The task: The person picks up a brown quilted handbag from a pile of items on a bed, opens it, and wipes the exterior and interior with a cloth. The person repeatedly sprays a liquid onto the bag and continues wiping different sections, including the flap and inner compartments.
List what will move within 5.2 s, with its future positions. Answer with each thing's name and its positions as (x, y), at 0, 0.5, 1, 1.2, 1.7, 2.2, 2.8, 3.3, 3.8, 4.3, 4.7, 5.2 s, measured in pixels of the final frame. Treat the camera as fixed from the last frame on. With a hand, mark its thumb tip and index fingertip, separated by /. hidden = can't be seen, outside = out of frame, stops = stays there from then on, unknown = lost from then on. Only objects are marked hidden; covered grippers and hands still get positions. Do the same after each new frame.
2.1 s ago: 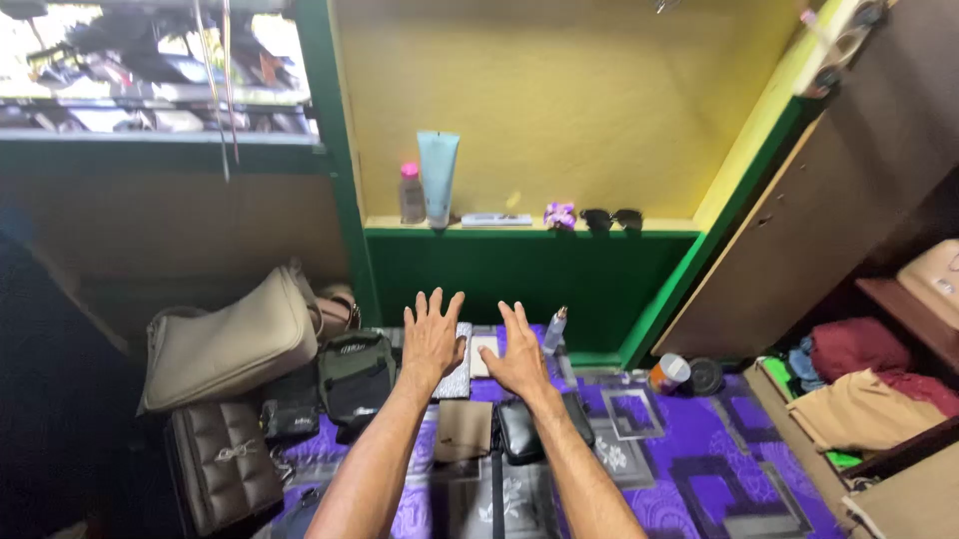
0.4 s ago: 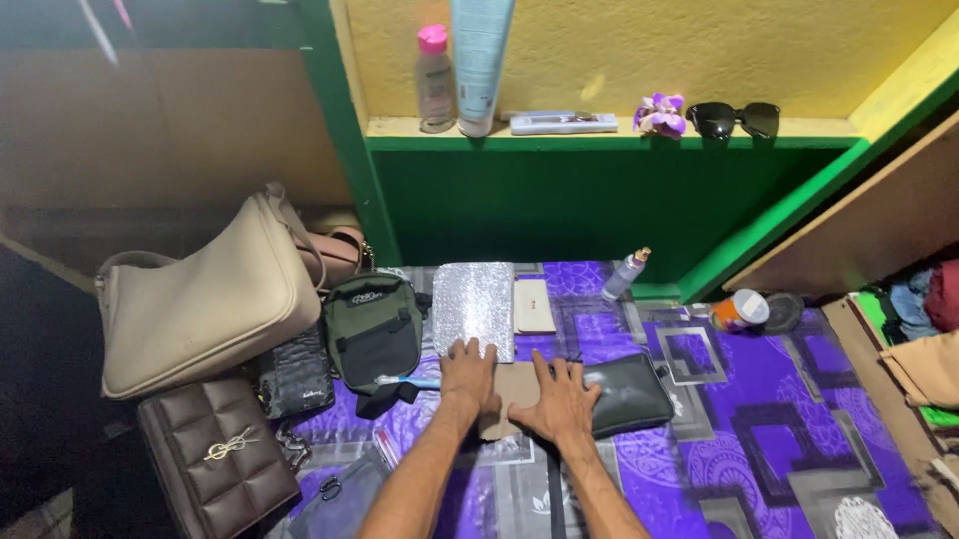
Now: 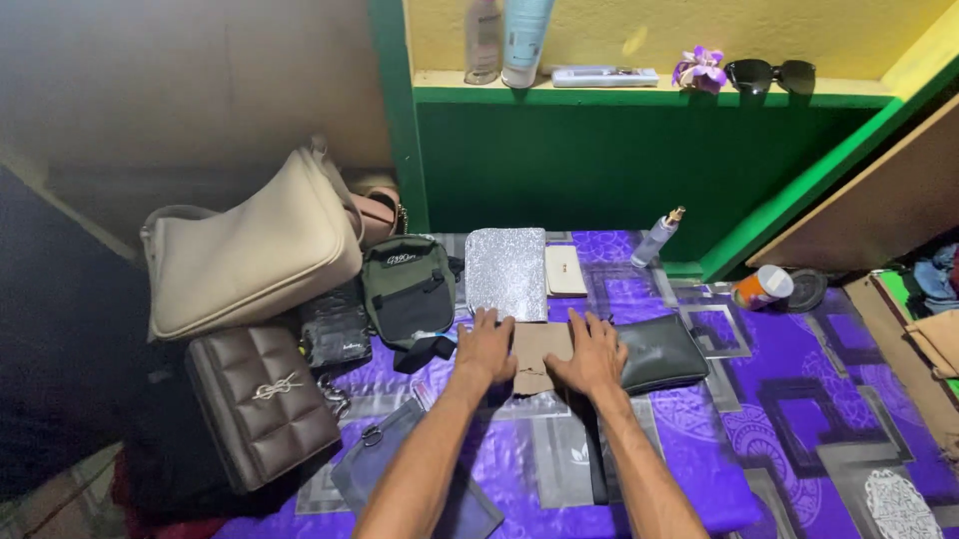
brown quilted handbag: (265, 400) (265, 400) (265, 400) (265, 400) (265, 400) (265, 400) (265, 400) (265, 400) (271, 388) (305, 318) (408, 277) (561, 244)
cream shoulder bag: (258, 255) (258, 255) (233, 259) (241, 261) (281, 239) (434, 244) (420, 238) (455, 248) stops
left hand: (515, 360)/(511, 321) (407, 313)/(400, 282) (236, 329)/(188, 300) (222, 317)/(168, 307) (241, 301)/(191, 286) (378, 282)/(350, 255) (382, 289)/(361, 257) (266, 339)/(204, 325) (271, 340)/(221, 335) (293, 265)/(240, 257) (401, 222)/(370, 230) (530, 214)/(521, 208)
right hand: (545, 359)/(570, 312) (429, 329)/(446, 287) (316, 252)/(375, 251) (295, 246)/(358, 251) (382, 247)/(402, 230) (518, 270)/(524, 250) (516, 259)/(554, 245) (337, 321)/(332, 299) (295, 359)/(338, 366) (330, 286)/(361, 283) (429, 265)/(427, 260) (575, 239)/(577, 234)

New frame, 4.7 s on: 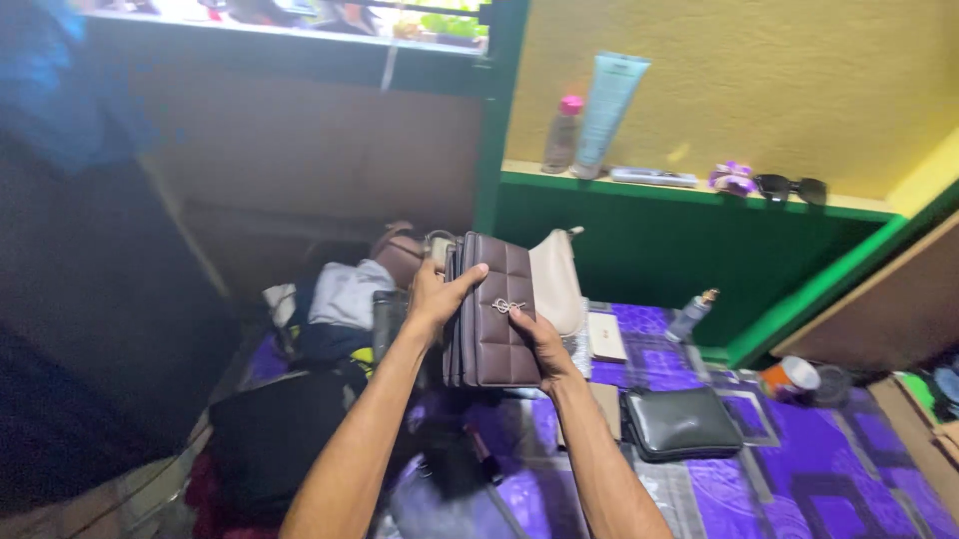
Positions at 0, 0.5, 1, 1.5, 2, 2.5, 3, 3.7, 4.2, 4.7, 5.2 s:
brown quilted handbag: (496, 311) (637, 298) (702, 308) (736, 315) (712, 307) (662, 295) (670, 297) (668, 306) (651, 308) (653, 307) (647, 317)
left hand: (487, 268)/(453, 274) (593, 275)/(581, 270) (652, 273)/(641, 286) (678, 280)/(661, 291) (653, 271)/(642, 282) (596, 266)/(591, 277) (610, 275)/(594, 278) (627, 281)/(604, 280) (600, 277)/(583, 284) (561, 275)/(562, 287) (544, 295)/(559, 314)
right hand: (506, 307)/(499, 305) (633, 299)/(633, 296) (697, 317)/(694, 303) (725, 325)/(720, 312) (705, 312)/(706, 297) (659, 300)/(683, 280) (609, 328)/(688, 281) (632, 334)/(671, 294) (677, 348)/(664, 331) (707, 335)/(680, 311) (723, 331)/(693, 312)

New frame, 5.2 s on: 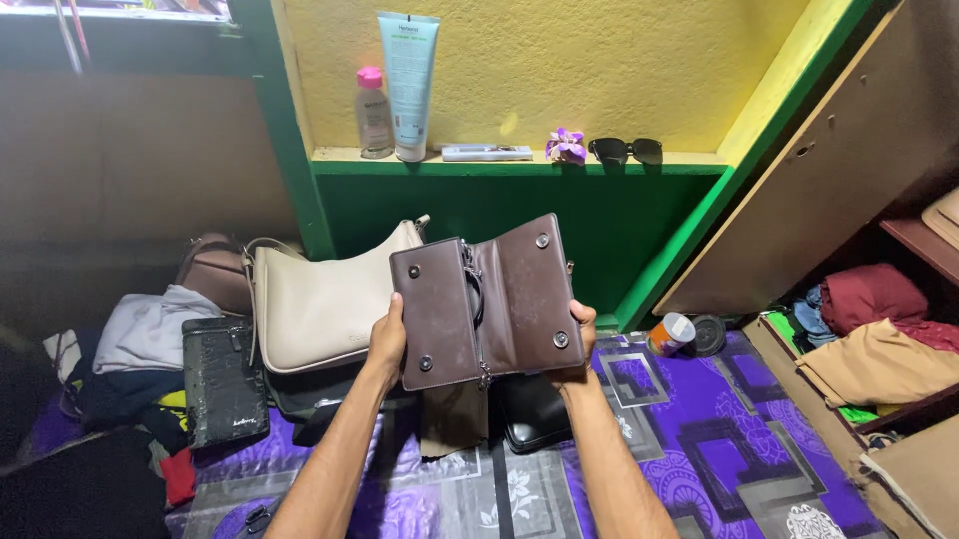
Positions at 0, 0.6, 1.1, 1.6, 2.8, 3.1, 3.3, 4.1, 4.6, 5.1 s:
brown quilted handbag: (479, 307) (477, 312) (458, 308) (485, 309) (504, 303) (466, 284) (449, 296) (465, 303) (450, 313) (410, 289)
left hand: (398, 296)/(420, 313) (400, 285)/(415, 304) (398, 284)/(410, 298) (452, 271)/(473, 269) (466, 302)/(462, 284) (493, 289)/(476, 273) (456, 303)/(445, 293) (379, 298)/(413, 291) (416, 319)/(401, 312) (381, 306)/(360, 301)
right hand: (573, 305)/(547, 290) (565, 302)/(540, 292) (505, 304)/(502, 267) (519, 338)/(495, 318) (540, 343)/(522, 315) (457, 354)/(498, 274) (458, 357)/(479, 292) (498, 359)/(535, 278) (505, 347)/(545, 293) (465, 405)/(474, 374)

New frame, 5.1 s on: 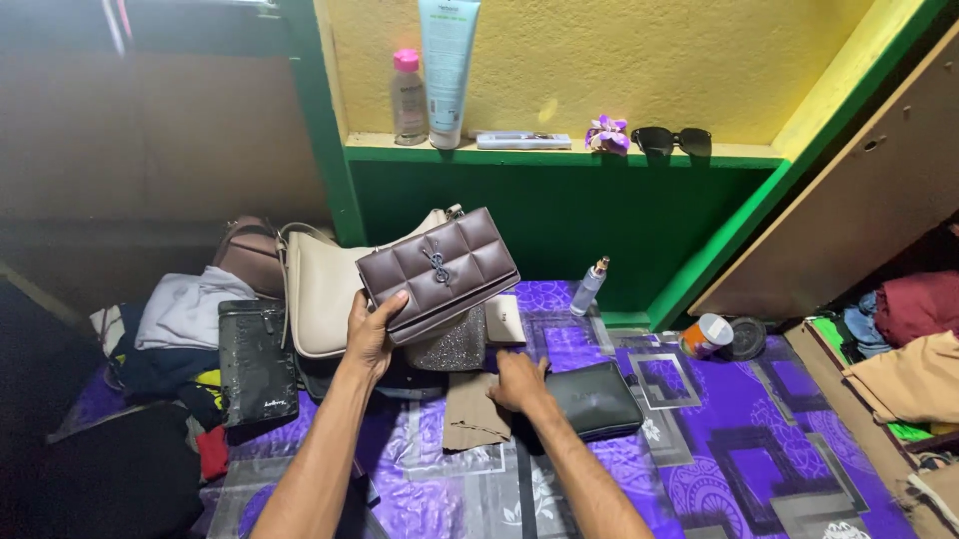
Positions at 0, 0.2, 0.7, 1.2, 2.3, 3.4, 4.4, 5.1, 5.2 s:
brown quilted handbag: (439, 274) (440, 275) (491, 301) (486, 342) (478, 337) (483, 351) (482, 359) (473, 366) (475, 362)
tan cloth: (475, 410) (484, 408) (613, 288) (559, 303) (468, 312) (491, 300) (484, 351) (494, 335) (497, 336)
left hand: (409, 289)/(389, 284) (411, 290)/(390, 285) (462, 312)/(439, 302) (472, 353)/(446, 320) (460, 370)/(441, 322) (460, 381)/(444, 329) (443, 341)/(446, 329) (446, 381)/(443, 327) (448, 388)/(443, 326)
right hand: (489, 392)/(499, 362) (486, 373)/(489, 366) (604, 269)/(619, 261) (510, 324)/(523, 292) (454, 349)/(469, 312) (475, 342)/(494, 310) (491, 379)/(484, 316) (485, 364)/(483, 316) (495, 379)/(485, 316)

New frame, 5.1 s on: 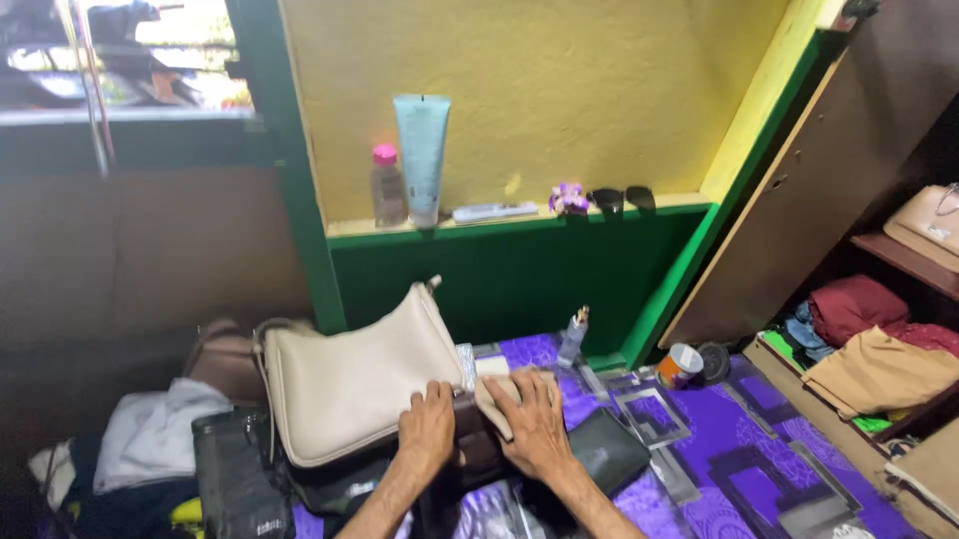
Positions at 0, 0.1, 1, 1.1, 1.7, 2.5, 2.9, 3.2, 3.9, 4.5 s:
brown quilted handbag: (482, 433) (484, 428) (494, 418) (495, 419) (491, 416) (492, 415) (497, 408) (497, 411) (497, 414) (495, 387)
tan cloth: (514, 401) (513, 397) (525, 400) (541, 378) (527, 399) (545, 369) (494, 418) (508, 403) (545, 372) (547, 339)
left hand: (455, 452)/(445, 397) (459, 460)/(445, 396) (445, 439)/(446, 379) (458, 448)/(443, 381) (464, 441)/(441, 386) (465, 439)/(443, 385) (456, 434)/(442, 384) (462, 434)/(443, 384) (467, 443)/(464, 380) (473, 452)/(457, 356)
right hand: (495, 428)/(486, 380) (508, 442)/(488, 379) (525, 441)/(505, 381) (531, 414)/(522, 358) (494, 421)/(507, 376) (518, 385)/(530, 347) (457, 445)/(470, 395) (498, 438)/(485, 383) (524, 392)/(538, 352) (540, 355)/(551, 320)

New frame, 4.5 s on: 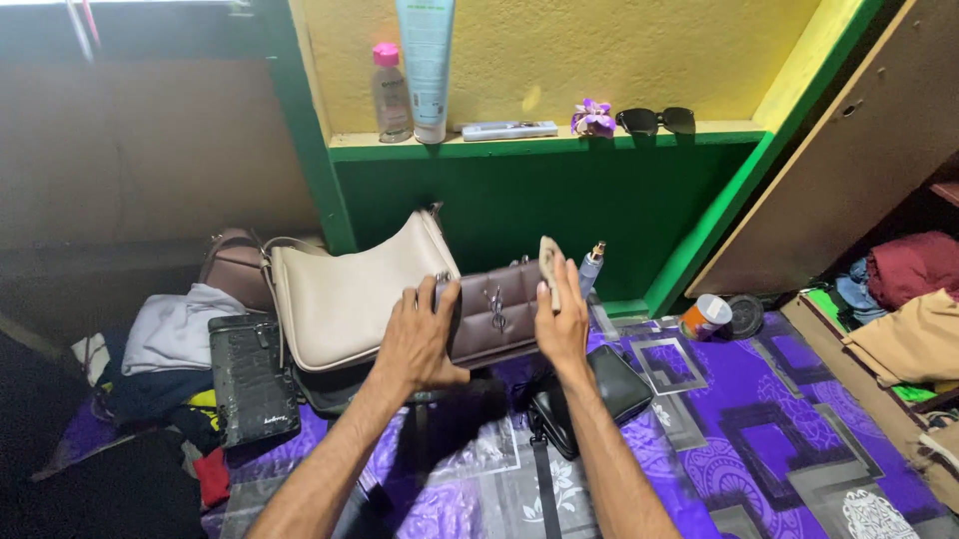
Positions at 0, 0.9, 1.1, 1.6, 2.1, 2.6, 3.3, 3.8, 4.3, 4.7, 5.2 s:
brown quilted handbag: (491, 314) (488, 318) (484, 317) (477, 317) (483, 320) (471, 317) (485, 319) (472, 319) (483, 320) (477, 319) (473, 320)
tan cloth: (550, 273) (474, 335) (496, 325) (533, 292) (481, 339) (523, 293) (476, 333) (529, 295) (468, 351) (518, 320) (525, 316)
left hand: (464, 374)/(455, 280) (453, 363)/(442, 283) (452, 366)/(443, 284) (455, 367)/(443, 284) (454, 370)/(440, 284) (450, 372)/(440, 284) (452, 370)/(435, 286) (448, 371)/(430, 289) (438, 352)/(430, 287) (447, 370)/(431, 288) (447, 370)/(430, 288)
right hand: (541, 288)/(557, 253) (460, 373)/(442, 328) (490, 368)/(467, 312) (504, 313)/(514, 276) (451, 370)/(447, 329) (491, 313)/(500, 278) (451, 371)/(441, 324) (503, 320)/(505, 280) (440, 382)/(435, 341) (488, 338)/(495, 303) (496, 334)/(502, 302)

